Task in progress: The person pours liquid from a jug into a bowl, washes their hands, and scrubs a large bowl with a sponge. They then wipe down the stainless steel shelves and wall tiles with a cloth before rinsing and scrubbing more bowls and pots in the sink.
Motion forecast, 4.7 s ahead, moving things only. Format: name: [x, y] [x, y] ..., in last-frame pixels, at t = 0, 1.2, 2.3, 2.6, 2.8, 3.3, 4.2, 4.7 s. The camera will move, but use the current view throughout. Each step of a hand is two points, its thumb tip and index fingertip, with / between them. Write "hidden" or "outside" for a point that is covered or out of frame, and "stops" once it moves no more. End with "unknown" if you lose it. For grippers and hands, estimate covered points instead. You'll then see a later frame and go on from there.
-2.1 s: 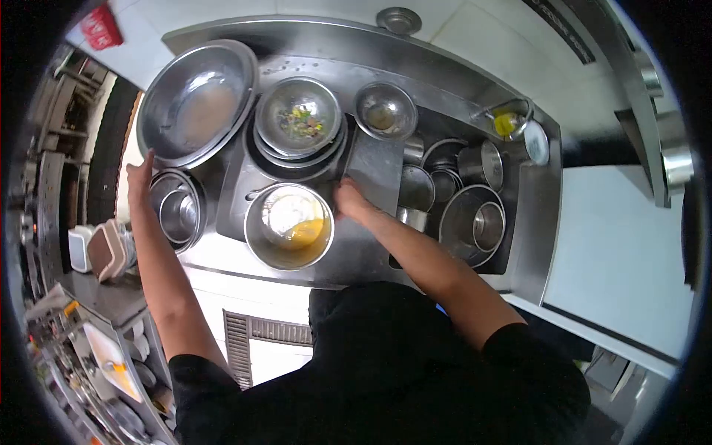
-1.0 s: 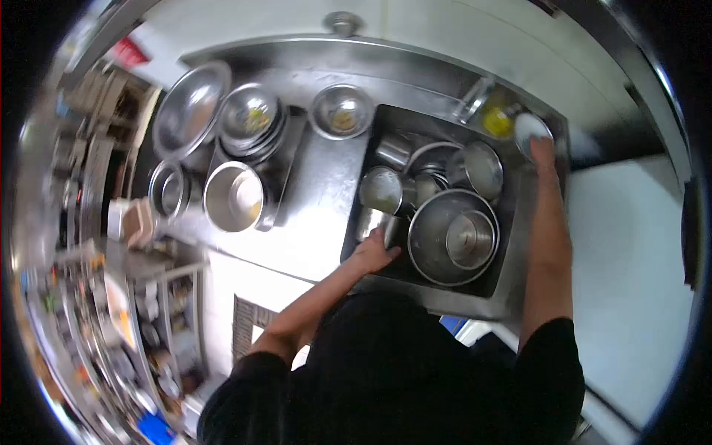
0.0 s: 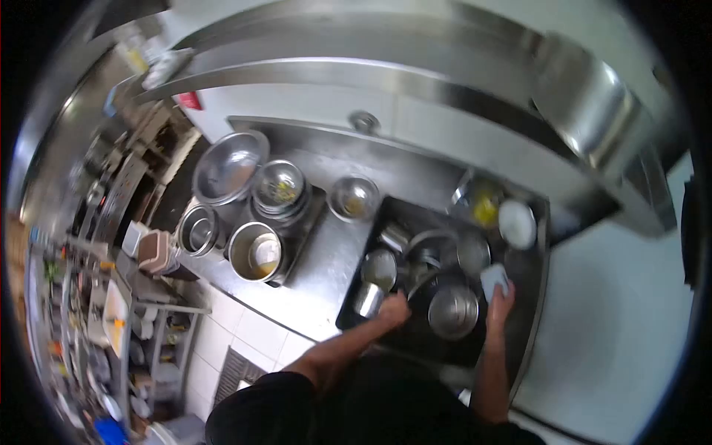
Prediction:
large steel mixing bowl: [443, 308] [413, 272] [409, 270] [432, 285] [400, 265] [398, 269] [414, 275] [429, 293]
light blue sponge: [494, 280] [423, 277] [409, 299] [403, 257] [413, 293] [404, 297] [378, 300] [484, 238]
left hand: [405, 307]/[397, 296] [371, 275]/[370, 253] [363, 287]/[366, 266] [381, 294]/[385, 275] [355, 277]/[357, 260] [354, 284]/[356, 273] [370, 270]/[368, 271] [418, 261]/[413, 278]
right hand: [499, 283]/[506, 277] [431, 281]/[432, 266] [406, 306]/[406, 294] [401, 263]/[405, 251] [413, 297]/[413, 288] [405, 301]/[401, 287] [373, 318]/[378, 295] [474, 245]/[485, 233]

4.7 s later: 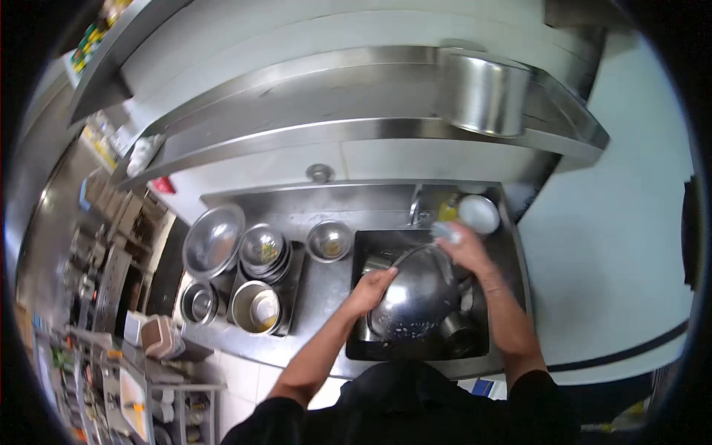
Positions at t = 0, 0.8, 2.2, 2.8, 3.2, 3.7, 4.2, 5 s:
large steel mixing bowl: [414, 294] [357, 263] [365, 307] [327, 316] stops
light blue sponge: [445, 233] [396, 288] [475, 208] [478, 216] stops
left hand: [394, 269]/[395, 285] [312, 265]/[327, 257] [363, 334]/[363, 330] [362, 354]/[356, 349] [372, 311]/[363, 295] [427, 232]/[430, 238] [397, 230]/[401, 230] [369, 270]/[364, 270]
right hand: [437, 240]/[443, 228] [389, 299]/[403, 277] [473, 210]/[479, 202] [425, 240]/[432, 219] [422, 243]/[428, 224] [386, 199]/[387, 203] [389, 222]/[389, 224] [419, 214]/[420, 216]

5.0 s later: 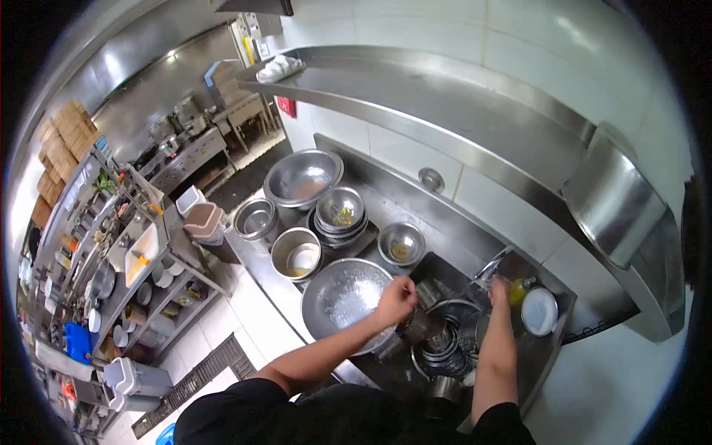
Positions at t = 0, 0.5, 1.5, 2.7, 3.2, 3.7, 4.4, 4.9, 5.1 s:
large steel pot: [612, 201] [612, 201] [629, 209] [214, 248] [231, 224] stops
small steel pot: [599, 154] [599, 154] [599, 154] [599, 154] [599, 154] [602, 156] [417, 264] [215, 216] [217, 203]
left hand: [415, 293]/[411, 291] [252, 89]/[245, 80] [316, 219]/[316, 203] [209, 259]/[212, 258] [229, 231]/[233, 235] [225, 237]/[221, 238] [316, 282]/[317, 229] [204, 221]/[206, 215] [207, 208]/[205, 208]
right hand: [493, 274]/[492, 277] [491, 329]/[507, 321] [636, 254]/[652, 187] [336, 271]/[338, 250] [466, 98]/[461, 81] [586, 128]/[631, 139] [444, 268]/[436, 253] [314, 235]/[324, 212] [268, 162]/[274, 147]

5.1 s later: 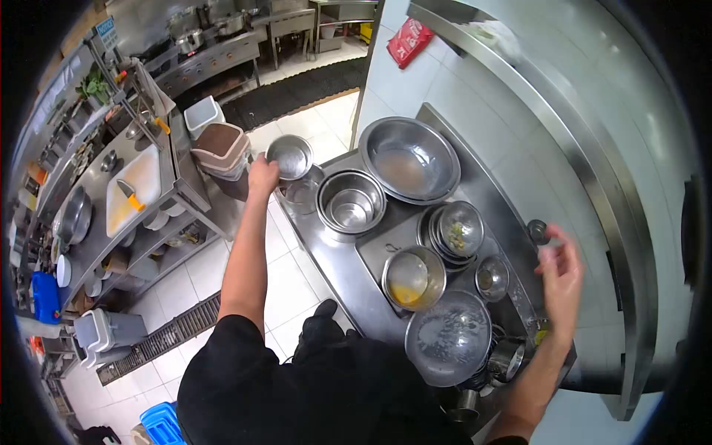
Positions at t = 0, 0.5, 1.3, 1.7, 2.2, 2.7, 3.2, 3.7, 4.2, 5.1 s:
small steel pot: [289, 158] [303, 184] stops
white and green cloth: [493, 39] [489, 36] [598, 275] [585, 399] [637, 402] [638, 366] [627, 241] [642, 352] [602, 163] [660, 368]
left hand: [273, 164]/[264, 159] [290, 184]/[284, 177] [575, 293]/[614, 212] [575, 414]/[602, 397] [644, 329]/[647, 324] [635, 229]/[624, 227] [635, 230]/[625, 230] [633, 230]/[625, 229] [633, 233]/[626, 229] [623, 222]/[620, 216]
right hand: [546, 249]/[554, 228] [500, 35]/[521, 45] [629, 266]/[638, 240] [576, 418]/[589, 409] unknown

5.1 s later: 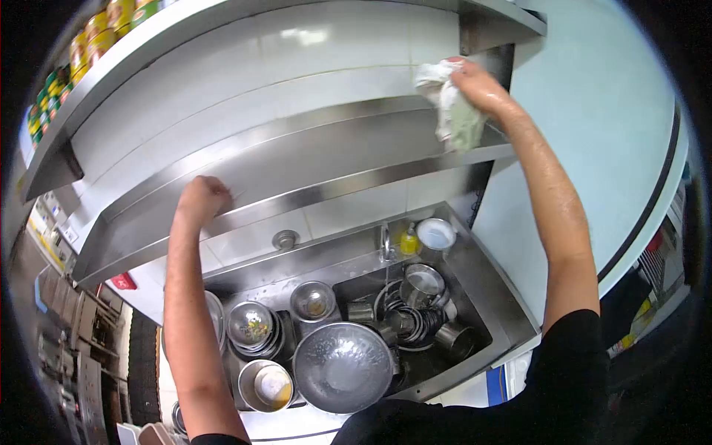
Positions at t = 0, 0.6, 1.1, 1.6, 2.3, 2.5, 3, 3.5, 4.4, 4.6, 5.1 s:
white and green cloth: [451, 102] [361, 152] [224, 202] [481, 140] [194, 197] [156, 221] [522, 35] outside outside outside [38, 164]
small dark scrap: hidden [192, 176] [150, 226] [191, 294] [234, 346] hidden hidden hidden hidden hidden hidden
left hand: [226, 197]/[224, 195] [191, 172]/[188, 170] [169, 226]/[164, 220] [391, 328]/[389, 311] [230, 341]/[225, 336] [181, 289]/[170, 279] [241, 186]/[228, 194] [243, 187]/[235, 205] [234, 192]/[230, 206] [233, 204]/[222, 212] [92, 322]/[82, 315]
right hand: [450, 81]/[439, 72] [361, 167]/[367, 160] [228, 226]/[233, 207] [486, 130]/[484, 127] [206, 202]/[200, 193] [166, 224]/[162, 212] [521, 28]/[538, 24] outside outside outside [40, 174]/[31, 159]

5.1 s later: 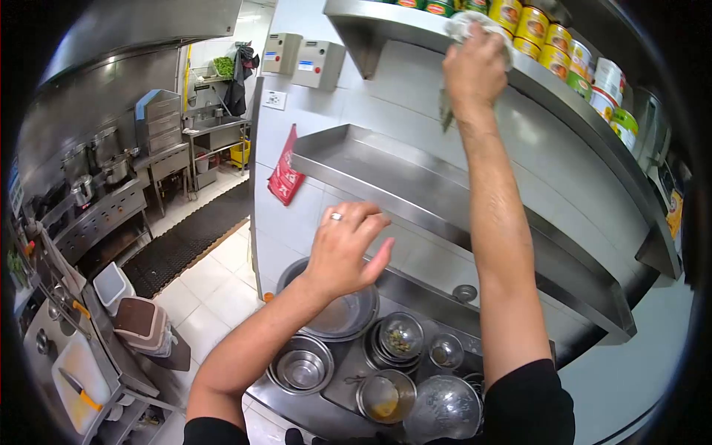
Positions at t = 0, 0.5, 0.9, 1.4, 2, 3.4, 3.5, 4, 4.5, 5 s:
white and green cloth: [474, 42] [319, 46] [564, 115] [300, 171] [497, 254] [598, 292] [591, 286] [460, 193] [357, 147] [337, 148]
left hand: [388, 244]/[388, 223] [219, 242]/[214, 228] [167, 362]/[164, 360] [181, 337]/[178, 334] [215, 417]/[213, 420] [223, 426]/[228, 433] [211, 412]/[219, 420] [216, 360]/[228, 358] [216, 361]/[225, 366] [216, 360]/[225, 368]
right hand: [456, 46]/[476, 28] [324, 7]/[332, 4] [562, 94]/[582, 97] [307, 159]/[313, 142] [491, 264]/[504, 249] [599, 285]/[604, 280] [592, 281]/[596, 276] [446, 187]/[460, 179] [347, 144]/[347, 143] [337, 139]/[332, 140]

